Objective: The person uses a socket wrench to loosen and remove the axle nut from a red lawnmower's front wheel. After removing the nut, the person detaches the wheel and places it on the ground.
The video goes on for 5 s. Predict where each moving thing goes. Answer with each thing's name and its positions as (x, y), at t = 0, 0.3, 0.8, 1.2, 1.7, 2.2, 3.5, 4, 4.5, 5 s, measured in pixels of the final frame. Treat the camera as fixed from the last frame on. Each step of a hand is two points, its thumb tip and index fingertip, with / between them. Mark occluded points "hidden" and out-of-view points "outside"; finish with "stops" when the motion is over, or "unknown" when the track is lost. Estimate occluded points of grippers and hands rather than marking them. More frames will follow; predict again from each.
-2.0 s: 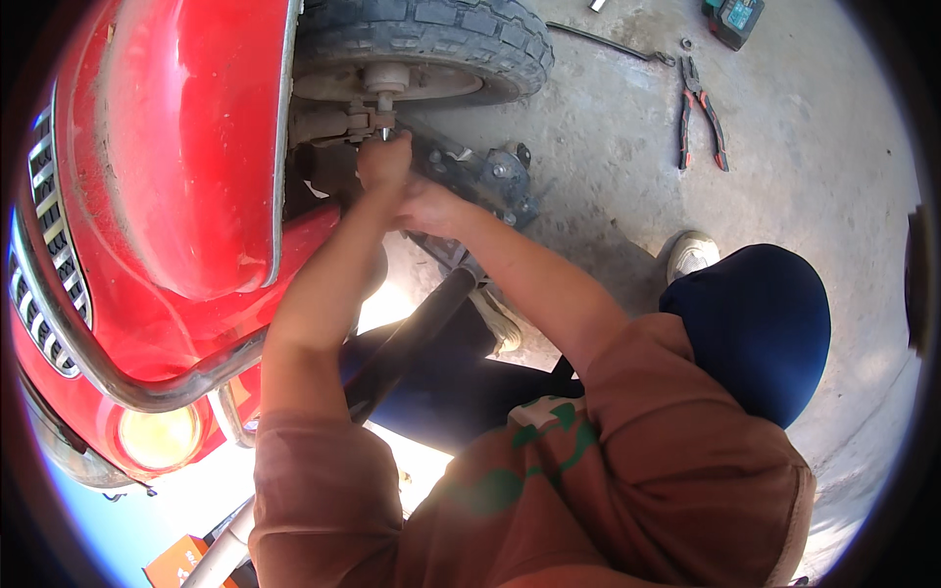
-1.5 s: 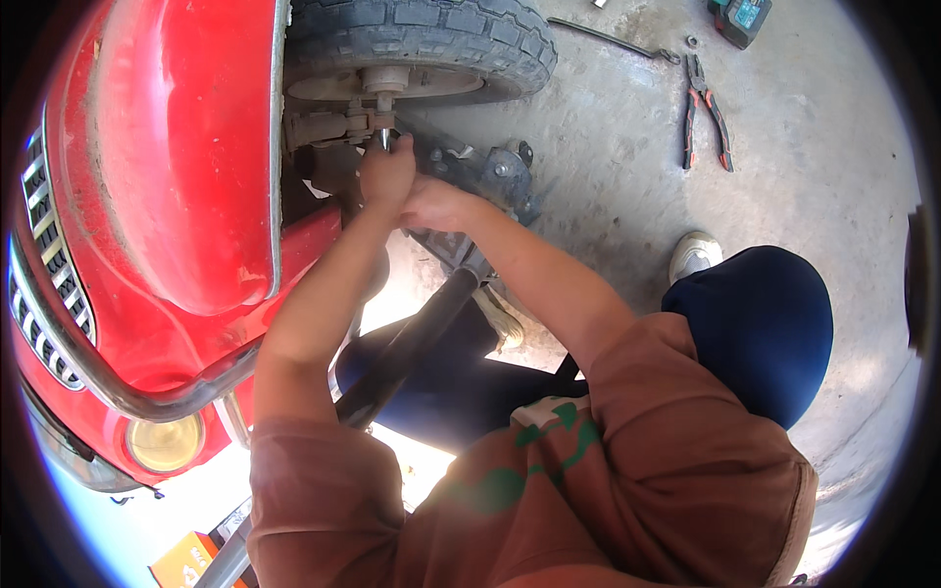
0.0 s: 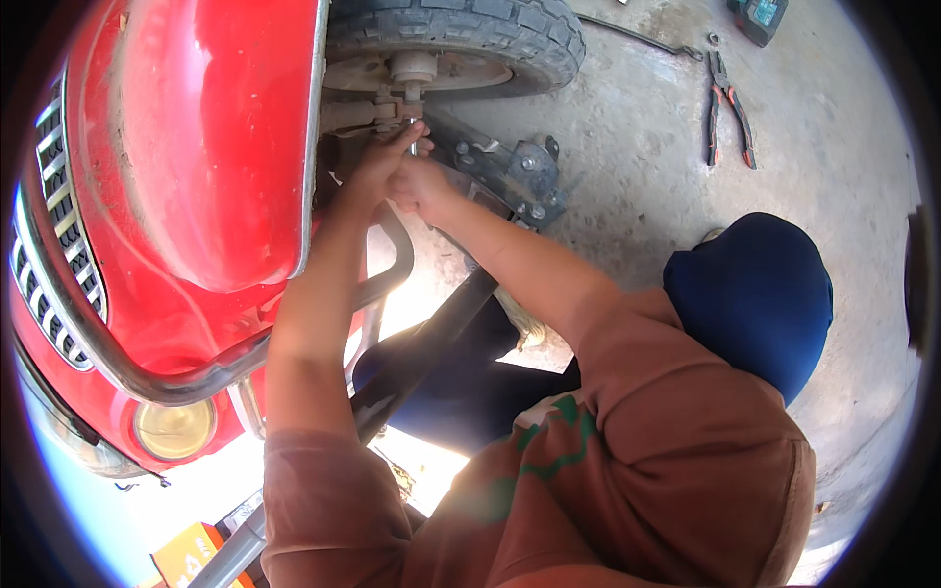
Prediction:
left hand: (423, 125)/(427, 133) (422, 126)/(427, 138) (424, 125)/(426, 135) (422, 127)/(425, 138) (420, 131)/(425, 142) (418, 129)/(422, 134) (389, 140)/(394, 133) (392, 137)/(395, 128) (394, 142)/(398, 135) (417, 144)/(412, 163)
right hand: (395, 160)/(409, 174) (393, 159)/(407, 174) (394, 159)/(400, 173) (394, 162)/(400, 177) (390, 169)/(413, 185) (395, 162)/(406, 185) (397, 163)/(394, 183) (392, 155)/(415, 178) (398, 157)/(393, 179) (418, 138)/(413, 148)

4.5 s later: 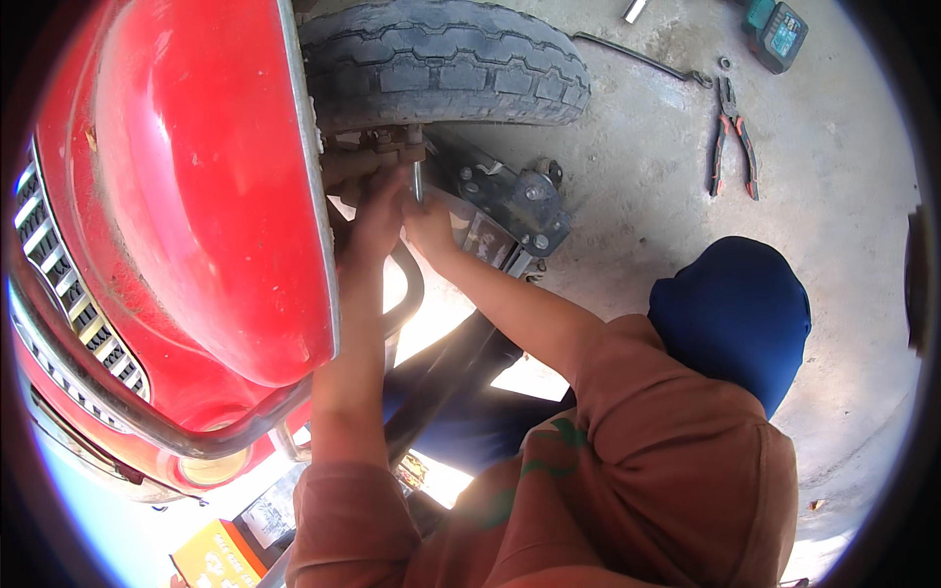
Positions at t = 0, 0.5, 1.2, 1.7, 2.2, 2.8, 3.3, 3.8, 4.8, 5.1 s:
left hand: (398, 177)/(401, 167) (420, 180)/(417, 196) (438, 183)/(427, 202) (430, 197)/(422, 208) (439, 191)/(426, 204) (437, 193)/(432, 199) (430, 186)/(423, 192) (431, 187)/(418, 202) (427, 179)/(416, 192) (425, 181)/(416, 198)
right hand: (402, 189)/(398, 208) (421, 172)/(417, 181) (413, 166)/(412, 166) (400, 172)/(409, 175) (403, 169)/(404, 172) (412, 165)/(407, 168) (413, 161)/(402, 166) (412, 167)/(406, 167) (399, 166)/(399, 170) (396, 167)/(402, 170)

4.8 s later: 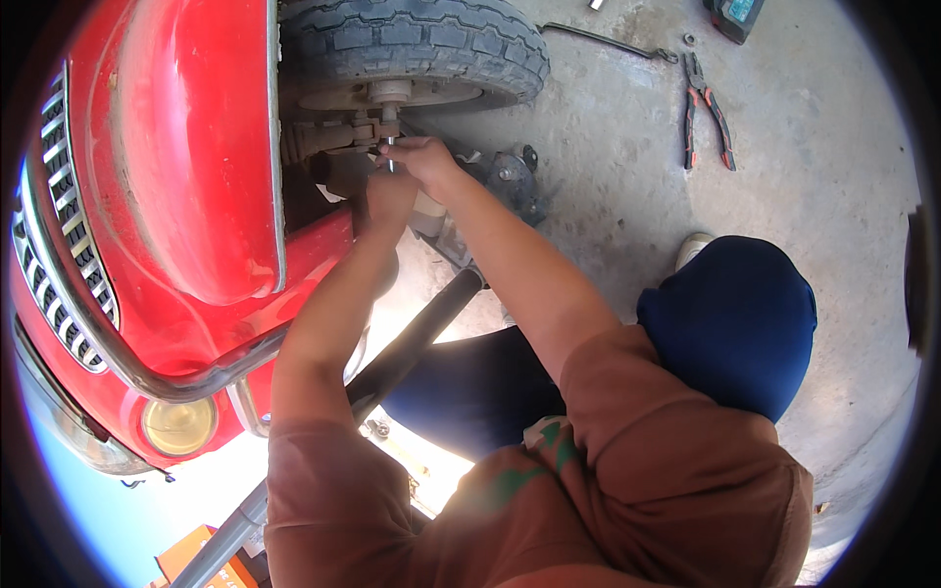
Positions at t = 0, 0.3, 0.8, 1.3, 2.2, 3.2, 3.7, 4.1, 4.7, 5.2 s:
chrome socket wrench: (391, 163) (392, 165) (392, 167) (391, 167) (394, 168) (392, 173) (394, 185) (395, 193) hidden hidden
wheel with black tire: (409, 56) (409, 56) (409, 56) (409, 56) (409, 56) (409, 56) (409, 56) (398, 64) (389, 67) (389, 67)
left hand: (407, 166)/(397, 179) (406, 166)/(396, 183) (410, 170)/(401, 186) (410, 171)/(402, 186) (407, 174)/(400, 188) (412, 187)/(405, 190) (416, 190)/(407, 188) (409, 192)/(400, 192) (401, 168)/(399, 166) (398, 183)/(392, 177)
right hand: (379, 148)/(380, 154) (377, 150)/(383, 154) (384, 149)/(389, 152) (383, 149)/(386, 153) (383, 152)/(393, 154) (380, 154)/(388, 159) (387, 162)/(398, 160) (405, 13)/outside (407, 51)/(425, 53) (396, 66)/(398, 65)

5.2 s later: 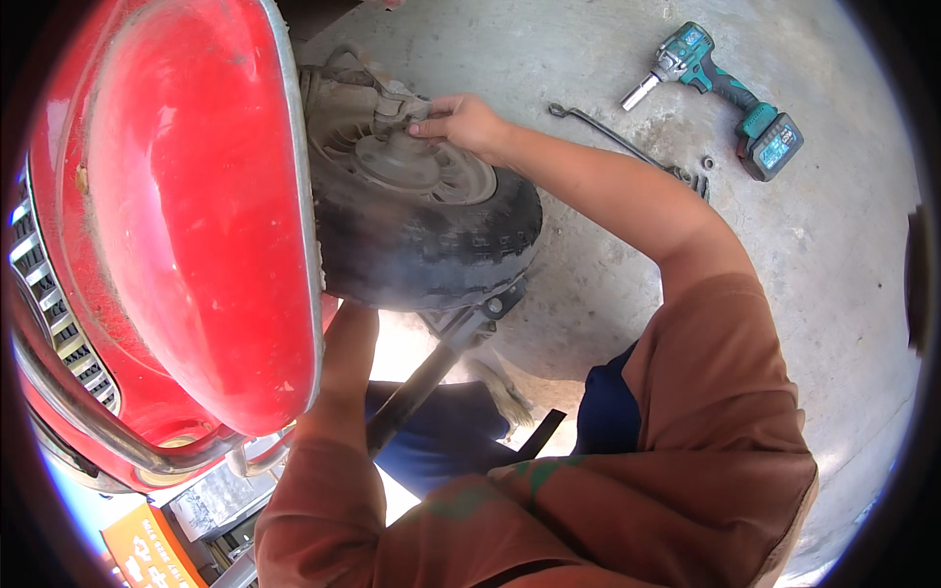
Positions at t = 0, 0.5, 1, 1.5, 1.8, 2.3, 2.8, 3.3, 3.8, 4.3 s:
chrome socket wrench: hidden hidden hidden hidden hidden hidden (390, 211) (392, 210) (392, 232) (394, 222)
wheel with black tire: (415, 209) (415, 209) (415, 209) (415, 209) (415, 209) (404, 199) (422, 154) (430, 178) stops
cylindrical axle nut: (416, 118) (422, 115) (536, 101) (569, 86) (581, 68) (574, 83) stops
left hand: (385, 236)/(379, 225) (390, 233)/(378, 221) (387, 237)/(374, 225) (388, 226)/(374, 212) (390, 219)/(375, 205) (397, 242)/(381, 219) (401, 208)/(393, 217) (404, 228)/(395, 224) (378, 207)/(382, 212) (395, 206)/(397, 206)
right hand: (408, 130)/(409, 124) (420, 111)/(431, 115) (535, 112)/(535, 97) (558, 96)/(565, 85) (576, 77)/(586, 68) (463, 241)/(449, 148) (463, 197)/(451, 72) (425, 282)/(436, 257) (390, 235)/(378, 244) (380, 222)/(377, 242)

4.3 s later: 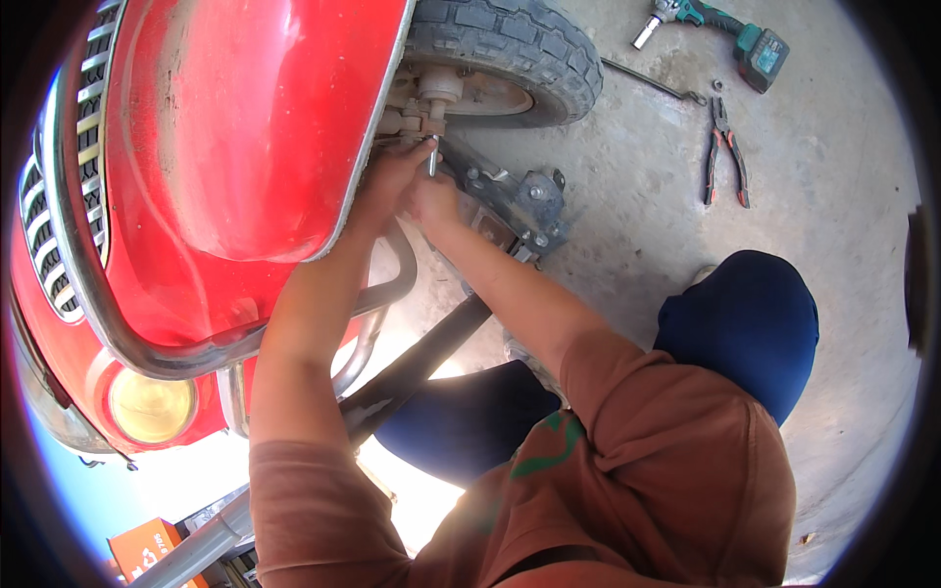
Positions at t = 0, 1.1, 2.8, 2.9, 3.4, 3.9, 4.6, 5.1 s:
chrome socket wrench: (432, 163) (430, 175) (428, 186) (427, 190) (428, 156) (424, 194) (429, 153) (427, 161)
left hand: (434, 144)/(435, 150) (442, 148)/(441, 154) (455, 147)/(435, 158) (455, 150)/(433, 158) (448, 160)/(433, 170) (450, 157)/(426, 169) (435, 139)/(435, 163) (432, 136)/(433, 151)
right hand: (418, 164)/(416, 184) (408, 186)/(424, 208) (410, 204)/(410, 218) (412, 206)/(419, 214) (410, 219)/(405, 221) stops

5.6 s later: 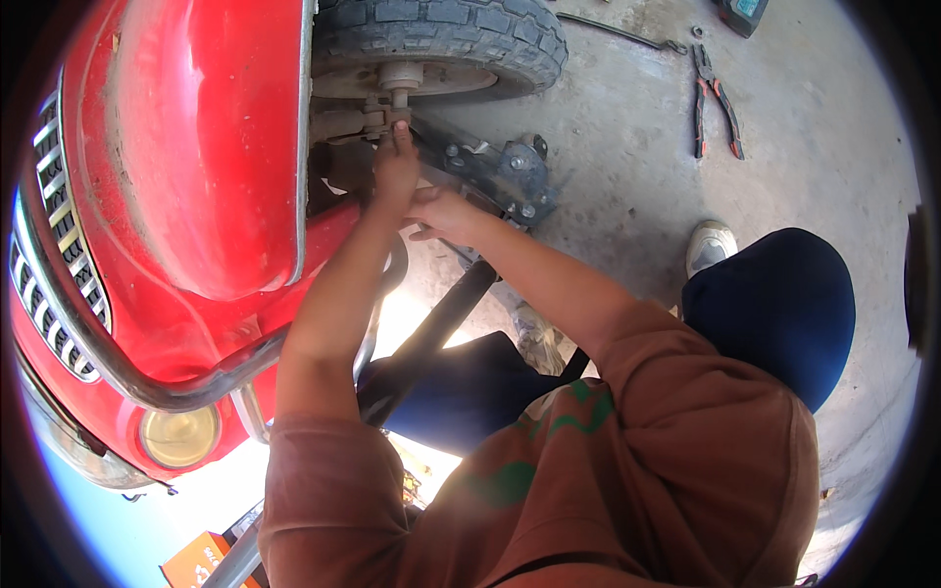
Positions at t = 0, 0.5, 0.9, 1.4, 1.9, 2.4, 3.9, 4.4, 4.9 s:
chrome socket wrench: (402, 155) (401, 164) (403, 171) (402, 138) (403, 132) (402, 136) (400, 137) (403, 177) (400, 133)
left hand: (400, 123)/(411, 142) (390, 124)/(399, 128) (404, 130)/(404, 131) (426, 138)/(409, 155) stops

